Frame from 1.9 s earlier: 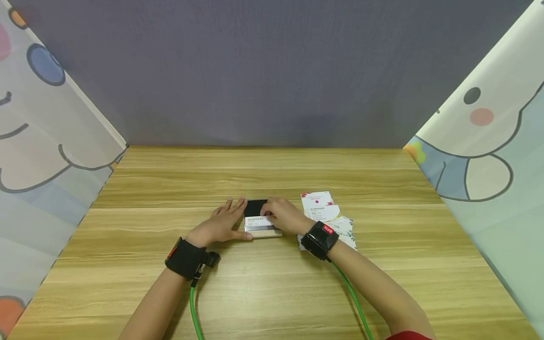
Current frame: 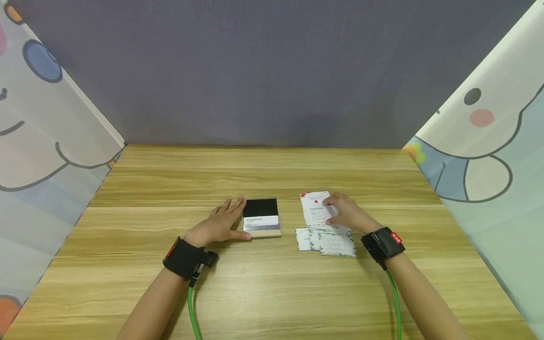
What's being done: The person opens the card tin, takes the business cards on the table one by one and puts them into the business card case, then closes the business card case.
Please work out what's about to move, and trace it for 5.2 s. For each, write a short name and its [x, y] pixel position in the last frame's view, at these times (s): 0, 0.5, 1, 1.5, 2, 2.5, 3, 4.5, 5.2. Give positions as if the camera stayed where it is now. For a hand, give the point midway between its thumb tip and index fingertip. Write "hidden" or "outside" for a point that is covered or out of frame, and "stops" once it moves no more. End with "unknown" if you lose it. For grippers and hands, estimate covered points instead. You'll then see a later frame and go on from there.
white business card with black text: [322, 214] [322, 214] [323, 214] [323, 212] [320, 207] [299, 203] [280, 202] [260, 215] [259, 221]
right hand: [327, 216] [326, 217] [327, 217] [327, 213] [326, 202] [305, 198] [284, 197] [262, 208] [261, 220]

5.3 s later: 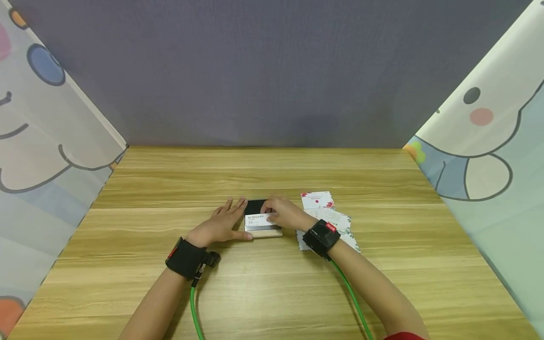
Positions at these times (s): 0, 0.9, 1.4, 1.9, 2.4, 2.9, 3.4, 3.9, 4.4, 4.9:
right hand: [263, 220] [262, 222] [266, 218] [296, 212] [327, 216] [335, 220] [336, 220] [336, 221] [337, 215] [338, 208]

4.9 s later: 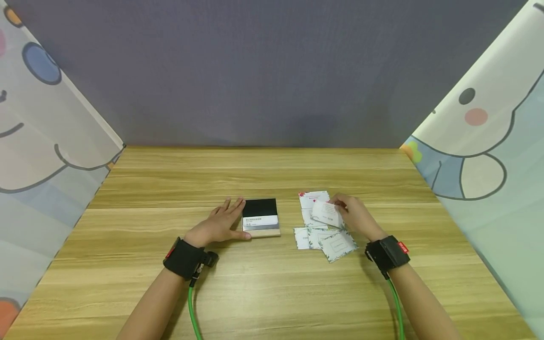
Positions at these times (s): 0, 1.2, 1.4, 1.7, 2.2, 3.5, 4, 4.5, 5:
white business card with leafy corners: [326, 213] [284, 204] [276, 204] [267, 203] [260, 207] [260, 218] [259, 221] stops
right hand: [335, 207] [291, 197] [283, 196] [273, 196] [264, 201] [262, 212] [262, 218] stops

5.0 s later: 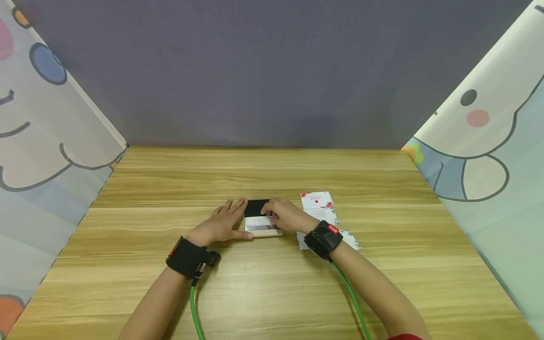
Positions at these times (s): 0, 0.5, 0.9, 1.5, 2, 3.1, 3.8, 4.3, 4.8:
business card with green leafy border: [350, 240] [350, 240] [350, 240] [339, 247] [338, 246] [339, 237] [338, 235] [337, 232] [329, 224]
right hand: [265, 218] [283, 212] [307, 217] [335, 240] [342, 249] [343, 239] [342, 240] [341, 232] [334, 219]

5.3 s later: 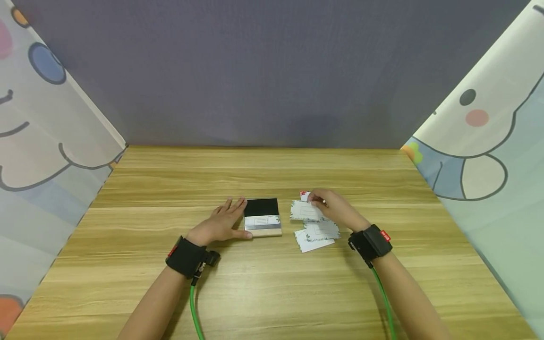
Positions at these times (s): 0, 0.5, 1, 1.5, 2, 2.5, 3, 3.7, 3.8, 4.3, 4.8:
business card with green leafy border: [307, 211] [282, 206] [264, 206] [263, 213] [263, 214] [262, 220] stops
right hand: [312, 206] [287, 199] [269, 199] [266, 205] [267, 208] [264, 216] [265, 220] [277, 215] [282, 215] [310, 220] [326, 228]

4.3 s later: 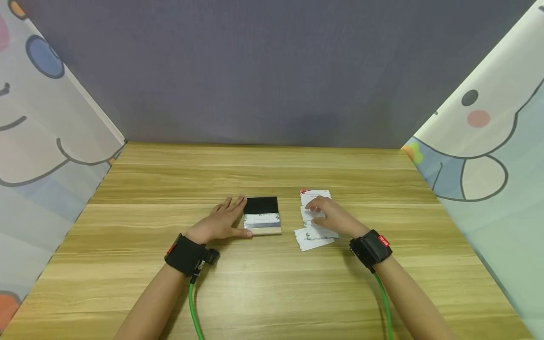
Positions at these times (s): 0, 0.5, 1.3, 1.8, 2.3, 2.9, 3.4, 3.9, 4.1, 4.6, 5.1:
business card with green leafy border: [321, 230] [322, 228] [322, 228] [321, 228] [321, 228] [320, 227] [310, 218] [291, 209] [283, 208] [264, 206] [262, 209]
right hand: [310, 219] [325, 227] [325, 230] [325, 232] [326, 232] [323, 223] [314, 213] [294, 205] [286, 202] [268, 201] [264, 203]

